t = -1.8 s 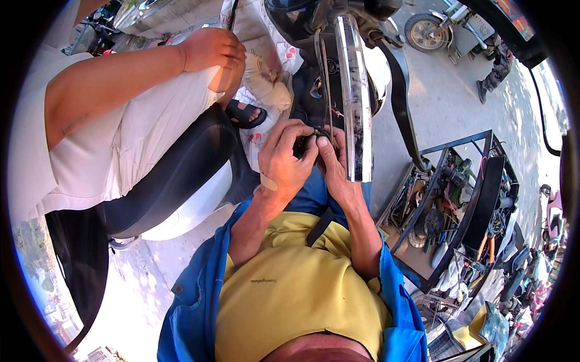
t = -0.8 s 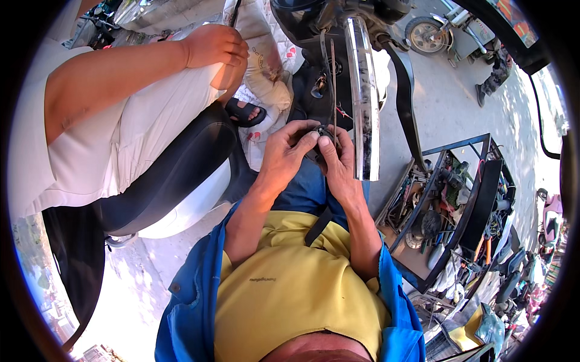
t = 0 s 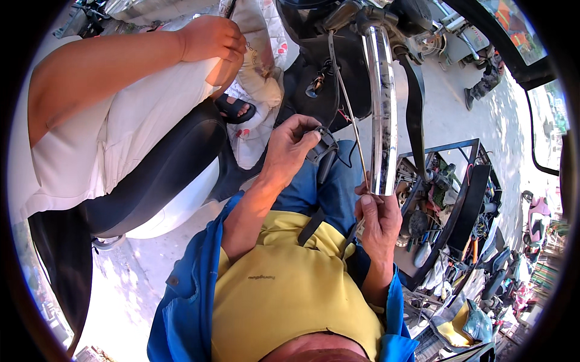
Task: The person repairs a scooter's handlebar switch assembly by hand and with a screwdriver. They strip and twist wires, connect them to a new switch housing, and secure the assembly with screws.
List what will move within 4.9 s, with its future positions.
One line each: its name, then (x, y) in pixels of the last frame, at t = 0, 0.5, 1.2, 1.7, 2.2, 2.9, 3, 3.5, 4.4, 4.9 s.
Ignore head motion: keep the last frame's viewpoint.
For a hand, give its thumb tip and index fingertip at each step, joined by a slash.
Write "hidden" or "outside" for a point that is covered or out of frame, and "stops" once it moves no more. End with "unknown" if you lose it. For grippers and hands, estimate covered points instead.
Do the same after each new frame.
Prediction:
black handlebar switch housing with wires: (322, 145) (314, 136) (310, 137) (308, 137) (308, 137) (307, 139) (307, 139) (303, 140) (301, 141) (298, 141)
long screwdriver with reddish handle: (362, 161) (396, 194) (390, 189) (388, 189) (389, 188) (386, 187) (386, 186) (383, 185) (386, 181) (385, 179)
left hand: (318, 133)/(321, 126) (316, 131)/(319, 123) (316, 133)/(318, 123) (314, 134)/(316, 124) (316, 135)/(315, 125) (314, 138)/(311, 126) (314, 138)/(311, 126) (309, 138)/(307, 126) (304, 137)/(305, 126) (302, 137)/(304, 126)
right hand: (366, 198)/(369, 180) (423, 237)/(434, 236) (418, 226)/(431, 223) (417, 225)/(428, 222) (422, 223)/(430, 222) (419, 225)/(432, 215) (419, 226)/(432, 216) (418, 226)/(431, 213) (424, 216)/(435, 204) (426, 213)/(433, 202)

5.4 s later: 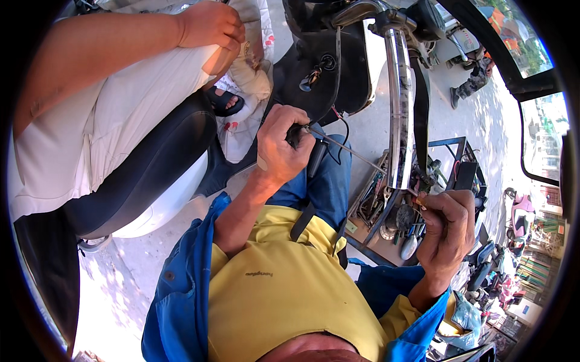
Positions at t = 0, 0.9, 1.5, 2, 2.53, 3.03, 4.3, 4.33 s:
long screwdriver with reddish handle: (386, 174) (390, 171) (391, 171) (387, 174) (389, 174) (389, 173) (467, 231) (468, 231)
right hand: (422, 208)/(431, 198) (433, 203)/(437, 193) (427, 210)/(444, 195) (421, 208)/(431, 196) (426, 204)/(432, 196) (426, 204)/(429, 198) (457, 242)/(467, 245) (459, 240)/(471, 244)

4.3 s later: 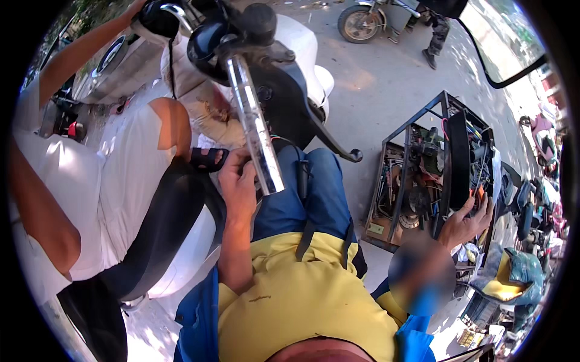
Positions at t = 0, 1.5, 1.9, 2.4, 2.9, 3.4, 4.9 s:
black handlebar switch housing with wires: hidden (273, 166) (281, 162) (280, 162) (284, 161) (286, 161) (281, 165)
left hand: (254, 160)/(256, 149) (325, 263)/(337, 249) (401, 282)/(418, 272) (243, 323)/(280, 293) (186, 315)/(204, 316) (310, 313)/(324, 304) (253, 155)/(249, 146)
right hand: (473, 197)/(489, 195) (279, 174)/(281, 149) (285, 172)/(291, 143) (283, 172)/(291, 141) (286, 170)/(296, 137) (287, 172)/(298, 139) (288, 168)/(305, 139)

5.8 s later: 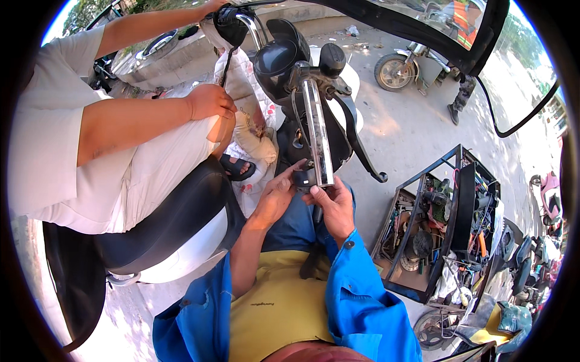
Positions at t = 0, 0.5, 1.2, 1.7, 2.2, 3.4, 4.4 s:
black handlebar switch housing with wires: (304, 179) (326, 188) (340, 183) (329, 182) (316, 182) (319, 178) (326, 174)
black plastic collar ring: hidden (300, 184) (307, 181) (305, 177) (297, 184) (302, 184) (286, 181)
left hand: (285, 178)/(305, 163) (305, 185)/(304, 164) (289, 170)/(301, 155) (308, 178)/(309, 162) (316, 195)/(307, 169) (284, 168)/(310, 159) (271, 169)/(299, 175)
right hand: (313, 186)/(313, 178) (341, 185)/(335, 169) (359, 171)/(345, 159) (351, 174)/(337, 164) (339, 180)/(330, 167) (326, 192)/(327, 157) (339, 187)/(330, 157)

